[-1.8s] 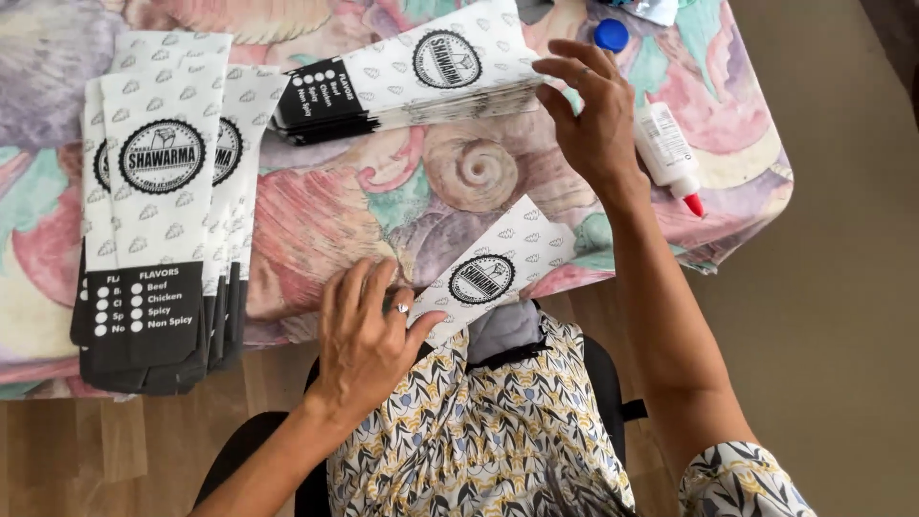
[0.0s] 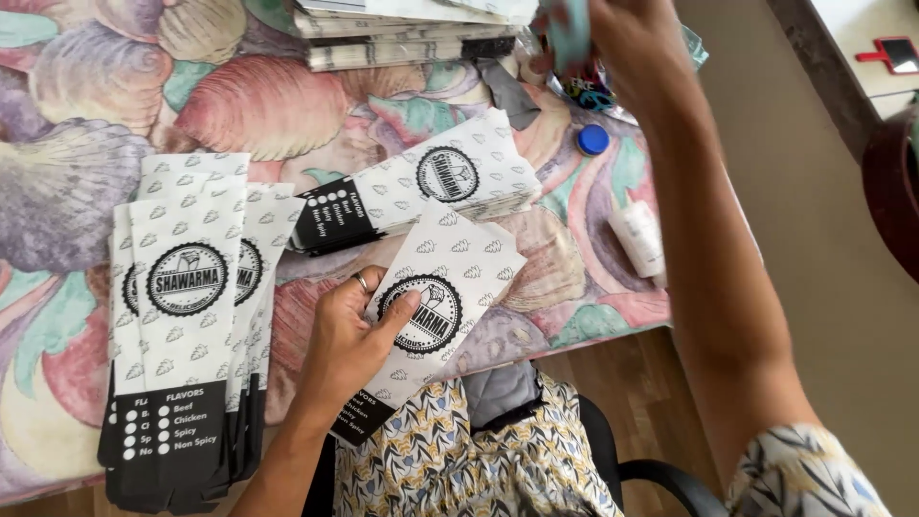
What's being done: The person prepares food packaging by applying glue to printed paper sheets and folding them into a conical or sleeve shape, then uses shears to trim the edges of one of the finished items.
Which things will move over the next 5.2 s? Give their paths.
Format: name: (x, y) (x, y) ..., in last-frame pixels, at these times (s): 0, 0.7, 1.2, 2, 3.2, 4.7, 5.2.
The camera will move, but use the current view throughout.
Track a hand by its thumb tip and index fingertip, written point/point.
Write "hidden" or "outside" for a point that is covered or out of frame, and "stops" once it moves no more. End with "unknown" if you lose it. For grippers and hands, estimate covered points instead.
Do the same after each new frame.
teal-handled scissors: (566, 32) (663, 394) (655, 391) (654, 392) (646, 396) (598, 259) (597, 246)
printed shawarma paper sleeve: (412, 327) (490, 355) (494, 359) (498, 363) (510, 379) (405, 334) (418, 311)
left hand: (418, 299)/(413, 300) (512, 324)/(458, 345) (519, 329)/(487, 347) (525, 333)/(520, 334) (537, 350)/(540, 335) (445, 321)/(431, 311) (426, 287)/(413, 283)
right hand: (577, 53)/(573, 67) (686, 457)/(667, 435) (668, 447)/(661, 433) (678, 451)/(658, 438) (669, 451)/(651, 443) (598, 299)/(627, 281) (600, 295)/(624, 280)

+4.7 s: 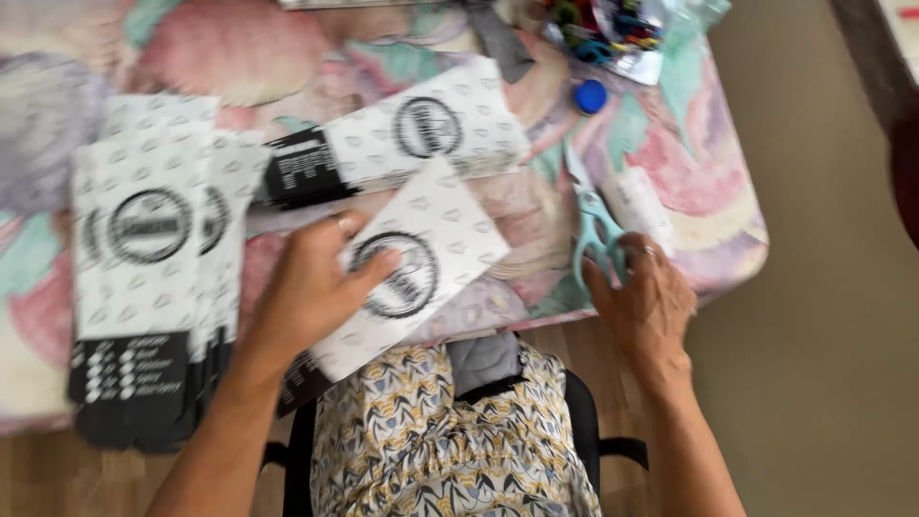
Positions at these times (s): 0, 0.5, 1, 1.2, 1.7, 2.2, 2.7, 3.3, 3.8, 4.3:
teal-handled scissors: (593, 223) (595, 211) (586, 216) (587, 214) (587, 214) (587, 214) (593, 209) (631, 251) (638, 343) (631, 340)
printed shawarma paper sleeve: (385, 284) (409, 260) (404, 230) (420, 216) (366, 222) (165, 243) stops
printed shawarma paper sleeve: (398, 138) (398, 138) (398, 138) (398, 138) (398, 138) (403, 129) (448, 271) (455, 293) (477, 271) (488, 284)
left hand: (421, 271)/(410, 261) (407, 238)/(395, 233) (386, 229)/(355, 191) (395, 222)/(370, 193) (338, 245)/(317, 211) (233, 254)/(181, 228) (474, 308)/(442, 226) (492, 309)/(459, 253) (500, 249)/(483, 232) (518, 263)/(504, 252)
right hand: (589, 264)/(621, 247) (593, 261)/(620, 247) (578, 253)/(599, 235) (449, 306)/(457, 268) (421, 300)/(429, 282) (449, 152)/(435, 133) (593, 254)/(614, 230) (620, 279)/(618, 274) (646, 406)/(636, 367) (640, 404)/(635, 372)

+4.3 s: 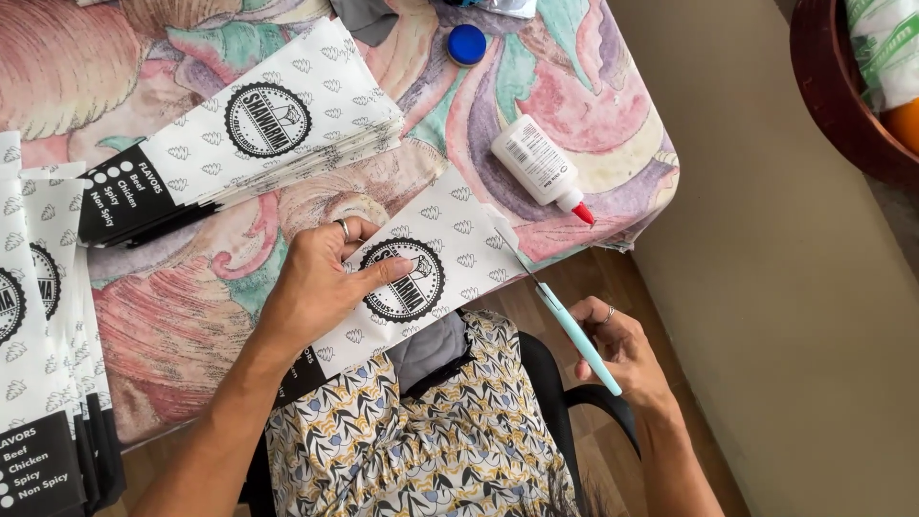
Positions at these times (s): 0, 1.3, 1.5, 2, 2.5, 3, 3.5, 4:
printed shawarma paper sleeve: (388, 289) (437, 285) (443, 284) (447, 286) (439, 288) (439, 297) (437, 295) (423, 297)
left hand: (406, 263)/(392, 252) (433, 266)/(422, 265) (432, 275)/(420, 272) (436, 273)/(420, 266) (432, 274)/(415, 267) (432, 278)/(417, 271) stops

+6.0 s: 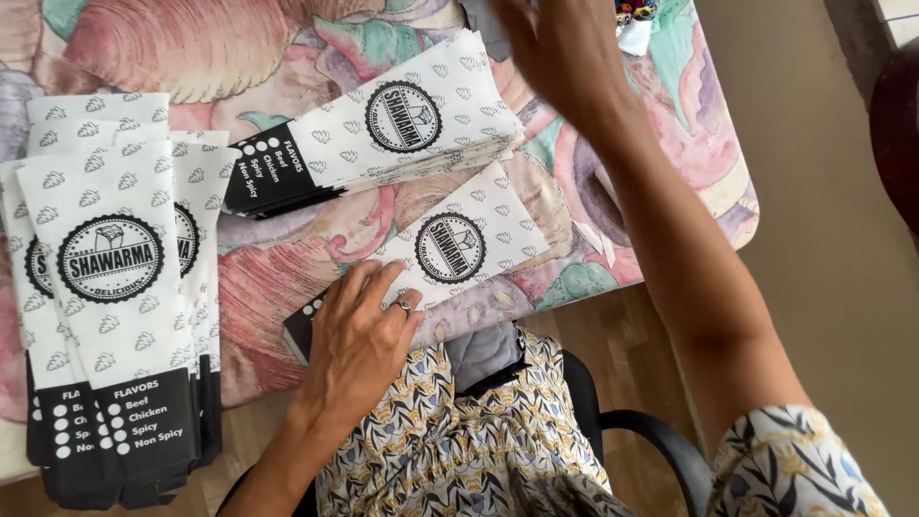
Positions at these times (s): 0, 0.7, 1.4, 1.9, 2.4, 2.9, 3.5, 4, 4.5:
white glue bottle with red tip: hidden (637, 184) (659, 182) (654, 223) (637, 227) (600, 240) (497, 278) (434, 299) (525, 322)
printed shawarma paper sleeve: (427, 263) (435, 253) (473, 258) (469, 258) (469, 254) (464, 254) (459, 243) (459, 241) (456, 261)
left hand: (417, 316)/(408, 309) (423, 310)/(412, 299) (451, 283)/(448, 278) (425, 251)/(425, 252) (424, 245)/(423, 246) (421, 245)/(420, 246) (422, 236)/(419, 244) (419, 234)/(419, 245) (436, 321)/(428, 297)

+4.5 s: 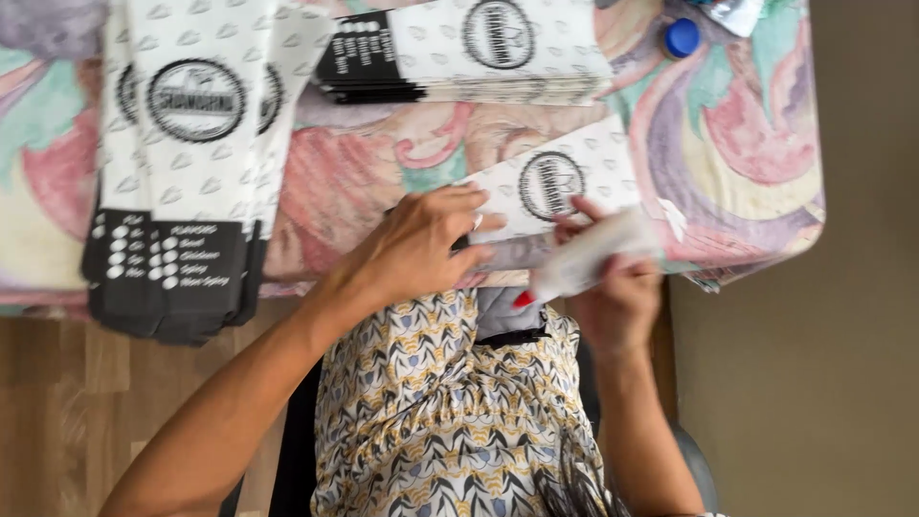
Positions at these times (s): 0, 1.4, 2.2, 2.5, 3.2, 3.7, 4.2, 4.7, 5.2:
white glue bottle with red tip: (589, 258) (647, 255) (729, 201) stops
printed shawarma paper sleeve: (524, 195) (523, 200) (533, 228) (534, 225) (534, 217) (547, 219) (539, 223) (526, 227) (510, 231)
left hand: (490, 250)/(487, 227) (435, 264)/(440, 260) (431, 258)/(433, 259) (431, 256)/(431, 258) (447, 271)/(462, 250) (474, 284)/(472, 262) (494, 236)/(462, 240) (486, 232)/(471, 172) (474, 261)/(427, 182)
right hand: (616, 259)/(593, 215) (655, 241)/(650, 211) (600, 273)/(582, 273) (602, 266)/(590, 269) (592, 254)/(592, 248) (610, 279)/(609, 249) (530, 241)/(567, 175) (531, 265)/(564, 172) (565, 267)/(599, 162)

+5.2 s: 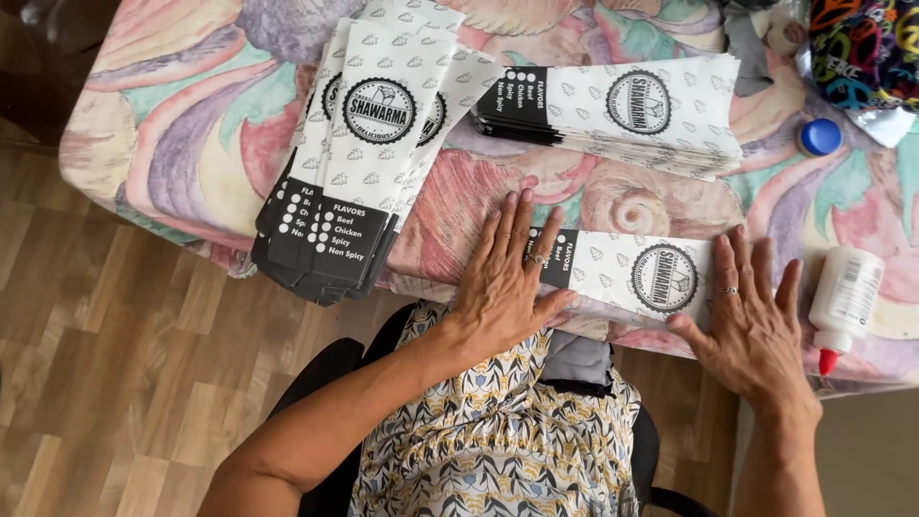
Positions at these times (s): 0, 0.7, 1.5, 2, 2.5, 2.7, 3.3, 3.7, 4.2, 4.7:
white glue bottle with red tip: (846, 299) (846, 299) (851, 304) (880, 322) (814, 314) (787, 303) (793, 307) (641, 261) (570, 240) (855, 298)
printed shawarma paper sleeve: (632, 271) (450, 111) (378, 134) stops
printed shawarma paper sleeve: (607, 101) (611, 103) (626, 230) (619, 233) (622, 236) (622, 235) (623, 234) (633, 220) (638, 224) (626, 232)
left hand: (578, 293)/(556, 212) (396, 178)/(387, 140) (470, 145)/(455, 130) (554, 257)/(550, 249) (568, 217)/(559, 214) (567, 211)/(556, 211) (568, 203)/(554, 214) (572, 207)/(555, 209) (579, 205)/(565, 208) (559, 268)/(579, 260)
right hand: (670, 320)/(724, 231) (646, 145)/(643, 118) (838, 295)/(894, 283) (896, 334)/outside (818, 324)/(864, 325) (790, 316)/(838, 315) (798, 317)/(845, 323) (635, 270)/(675, 257) (583, 255)/(621, 235) (884, 284)/outside

